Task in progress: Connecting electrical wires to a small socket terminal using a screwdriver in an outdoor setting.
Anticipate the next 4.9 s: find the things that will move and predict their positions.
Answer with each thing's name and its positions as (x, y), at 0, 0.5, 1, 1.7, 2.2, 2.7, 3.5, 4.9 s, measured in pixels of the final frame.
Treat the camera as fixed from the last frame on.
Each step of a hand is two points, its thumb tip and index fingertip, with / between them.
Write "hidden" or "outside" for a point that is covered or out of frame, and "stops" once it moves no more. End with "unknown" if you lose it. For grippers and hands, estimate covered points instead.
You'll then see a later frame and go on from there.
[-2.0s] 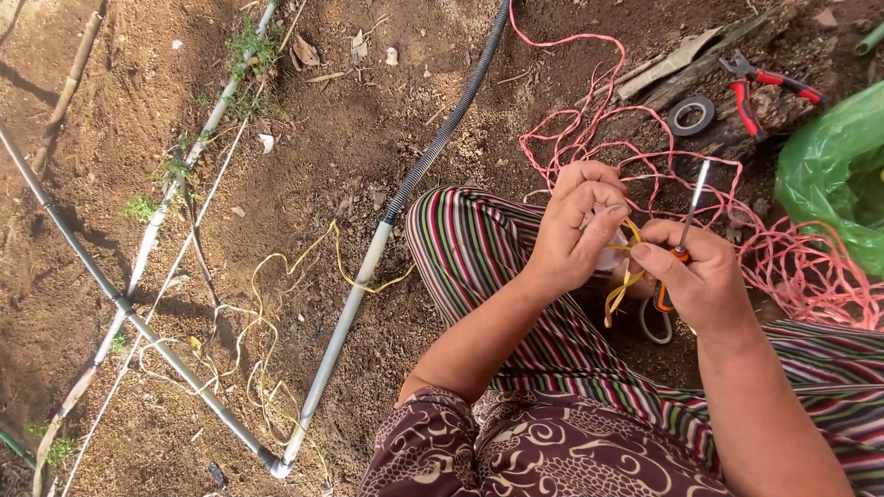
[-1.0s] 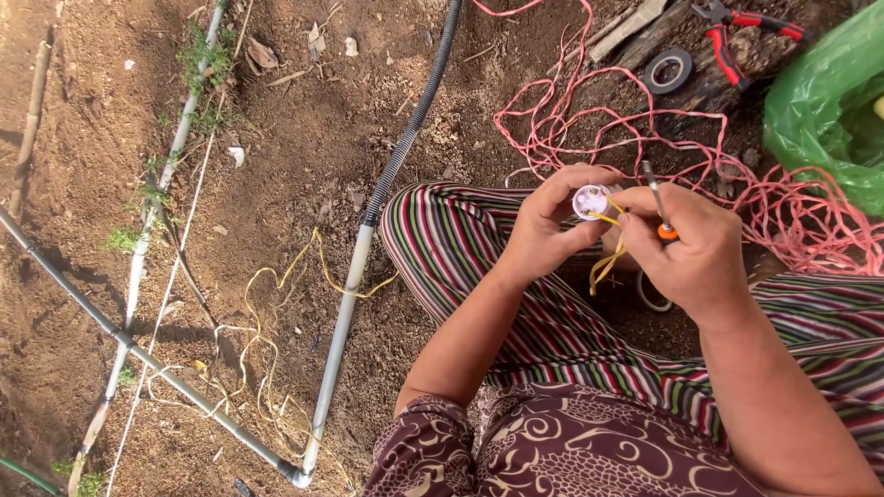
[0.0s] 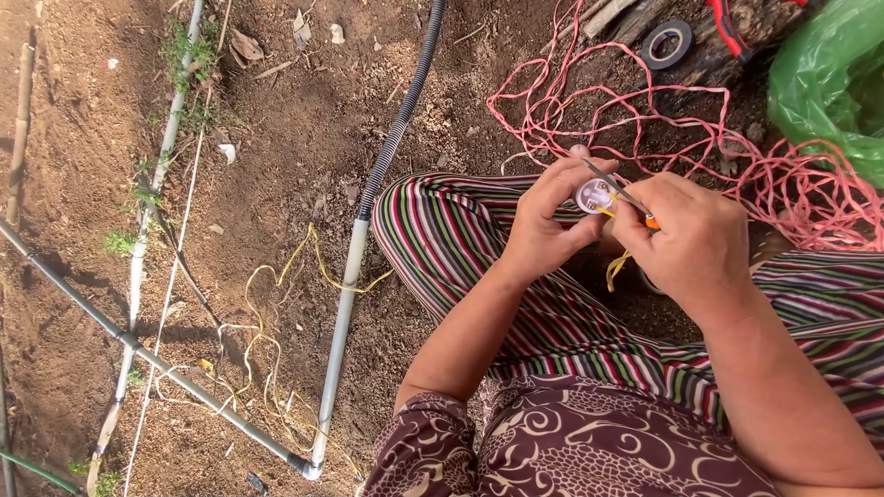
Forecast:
short yellow wire: (617, 262) (611, 259) (609, 261) (604, 257) (600, 257) (601, 252) (605, 259) (604, 263)
orange-handled screwdriver: (646, 217) (644, 214) (641, 219) (642, 217) (638, 215) (643, 212) (634, 211) (625, 211)
left hand: (602, 225)/(605, 171) (603, 226)/(608, 180) (599, 229)/(613, 182) (593, 229)/(609, 187) (588, 230)/(607, 184) (588, 225)/(607, 176) (601, 221)/(607, 188) (604, 214)/(605, 190)
right hand: (632, 202)/(635, 195) (630, 201)/(635, 197) (633, 200)/(635, 202) (625, 198)/(635, 210) (620, 198)/(630, 206) (617, 199)/(628, 202) (618, 202)/(631, 207) (613, 199)/(618, 210)

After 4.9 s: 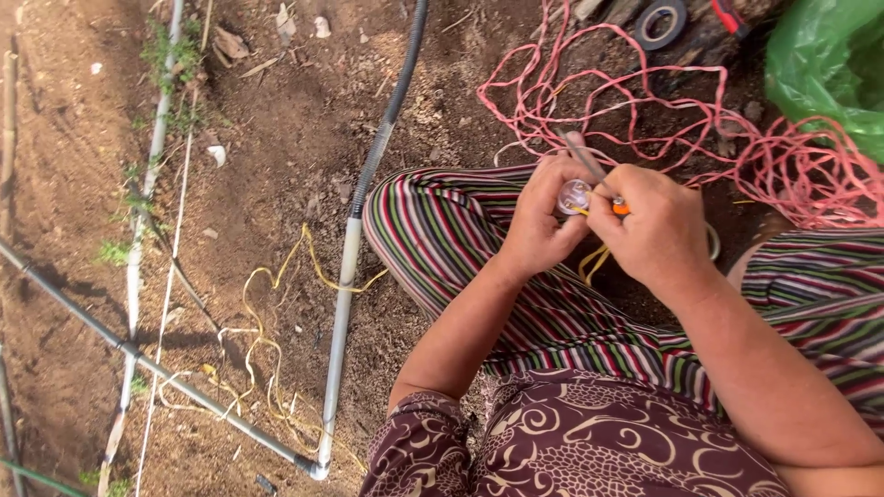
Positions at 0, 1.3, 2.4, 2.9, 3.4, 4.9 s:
short yellow wire: (597, 257) (587, 257) (590, 224) (589, 262) (588, 258) (601, 272)
orange-handled screwdriver: (617, 203) (627, 210) (634, 220) (636, 220) (624, 221) (650, 208)
left hand: (596, 207)/(595, 182) (600, 214)/(591, 187) (609, 226)/(595, 191) (607, 228)/(596, 194) (600, 226)/(594, 187) (604, 200)/(600, 193)
right hand: (604, 191)/(610, 202) (608, 199)/(615, 205) stops

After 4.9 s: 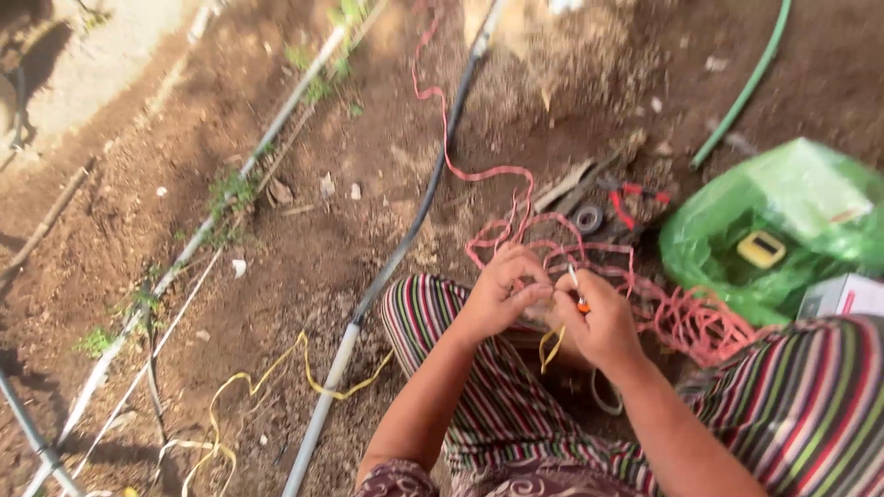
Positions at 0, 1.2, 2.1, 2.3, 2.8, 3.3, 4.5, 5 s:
short yellow wire: (551, 344) (540, 345) (539, 327) (543, 333) stops
orange-handled screwdriver: (581, 301) (567, 298) (592, 297) (593, 300) (589, 302) (601, 300) stops
left hand: (551, 290)/(549, 286) (530, 295)/(532, 292) (541, 299)/(543, 302) (549, 308)/(556, 305) (557, 317)/(558, 311) (554, 309)/(552, 306) (553, 303)/(551, 303) (556, 307)/(553, 310)
right hand: (557, 295)/(558, 289) (543, 296)/(543, 292) (564, 294)/(554, 277) (564, 304)/(552, 290) (567, 303)/(572, 302) (574, 300)/(567, 285) (580, 305)/(569, 287) (578, 306)/(571, 295)

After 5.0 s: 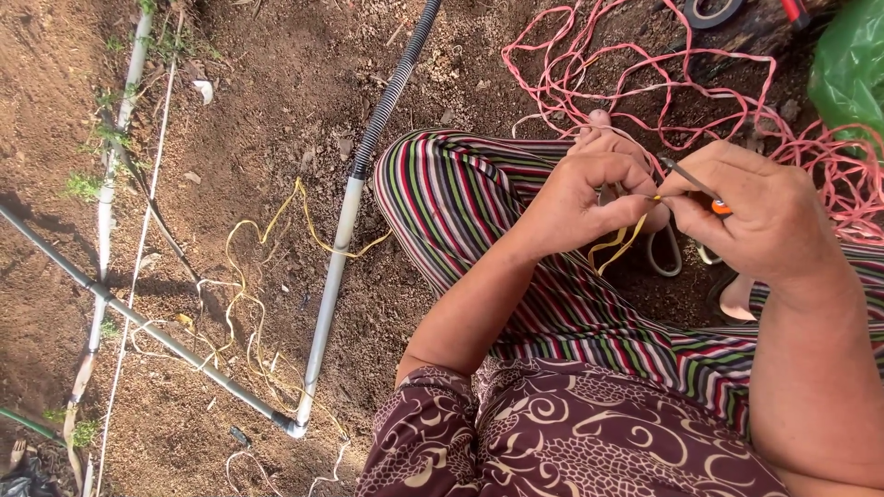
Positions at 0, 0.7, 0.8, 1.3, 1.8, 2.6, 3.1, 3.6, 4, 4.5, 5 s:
white round lamp socket: hidden hidden hidden hidden hidden hidden hidden (693, 412) (671, 418) hidden hidden
short yellow wire: (620, 242) (622, 240) (621, 240) (622, 238) (618, 239) (611, 233) (609, 246) (607, 258) (610, 266) hidden hidden
orange-handled screwdriver: (718, 202) (717, 200) (720, 200) (724, 196) (722, 194) (742, 185) (811, 176) (799, 173) (796, 171) (791, 164) (801, 169)
left hand: (646, 206)/(640, 208) (644, 197)/(652, 185) (643, 199)/(651, 187) (643, 199)/(647, 186) (645, 200)/(643, 194) (623, 201)/(622, 208) unknown
right hand: (679, 199)/(673, 185) (672, 183)/(672, 165) (673, 188)/(670, 167) (671, 179)/(670, 171) (675, 185)/(676, 171) (690, 171)/(682, 153) (766, 149)/(755, 126) (752, 148)/(744, 125) (748, 147)/(743, 128) (743, 142)/(739, 122) (749, 144)/(747, 126)

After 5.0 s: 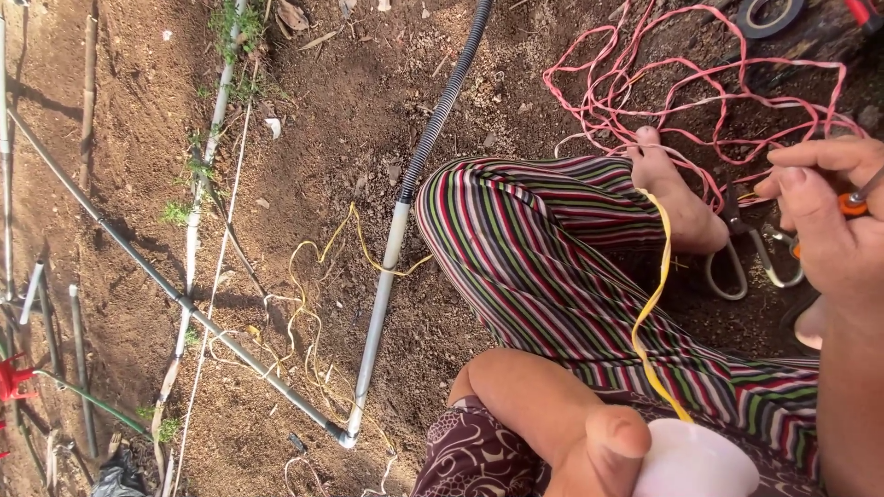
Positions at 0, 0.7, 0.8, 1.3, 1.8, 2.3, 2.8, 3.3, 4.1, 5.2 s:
white round lamp socket: hidden hidden hidden (699, 208) (689, 225) (677, 190) (678, 195) (673, 193) (658, 163) (668, 174)
short yellow wire: hidden (661, 265) (661, 266) (662, 273) (662, 267) (678, 257) (681, 258) (680, 256) (642, 268) (688, 262)
orange-handled screwdriver: (855, 202) (822, 235) (814, 233) (792, 229) (794, 228) (777, 228) (776, 227) (802, 223) (710, 220) (765, 224)
right hand: (794, 175)/(791, 155) (740, 226)/(740, 204) (735, 227)/(737, 209) (734, 225)/(737, 223) (727, 216)/(728, 193) (738, 208)/(736, 192) (735, 217)/(737, 207) (733, 222)/(728, 200) (654, 201)/(684, 181) (709, 215)/(707, 195)

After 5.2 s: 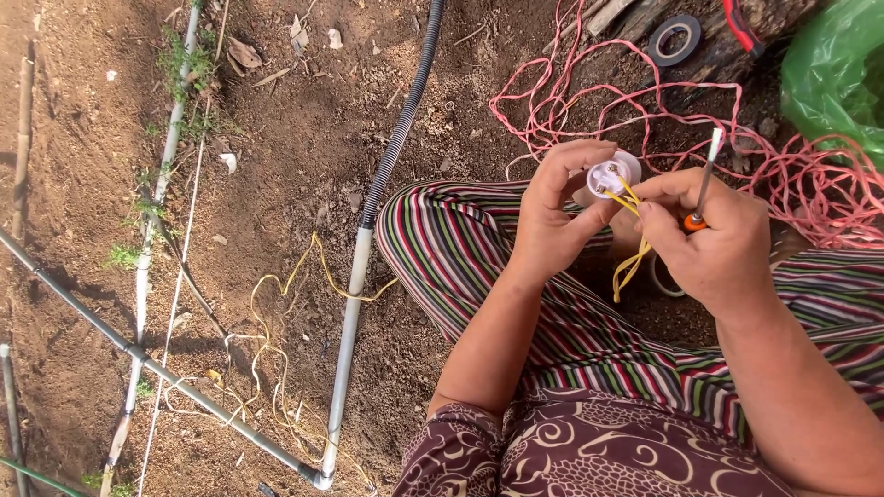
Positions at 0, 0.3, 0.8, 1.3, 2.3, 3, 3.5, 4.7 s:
white round lamp socket: (609, 178) (611, 179) (618, 180) (627, 186) (620, 188) (615, 194) (613, 200) (610, 206)
left hand: (616, 203)/(609, 155) (616, 205)/(612, 155) (619, 210)/(618, 156) (628, 215)/(625, 166) (620, 216)/(624, 164) (621, 220)/(624, 171) (616, 229)/(618, 183) (614, 232)/(616, 187)
right hand: (649, 212)/(645, 194) (658, 214)/(651, 198) (656, 213)/(650, 198) (657, 207)/(662, 203) (660, 202)/(657, 194) (654, 210)/(659, 207) (652, 211)/(660, 211) (647, 216)/(656, 216)

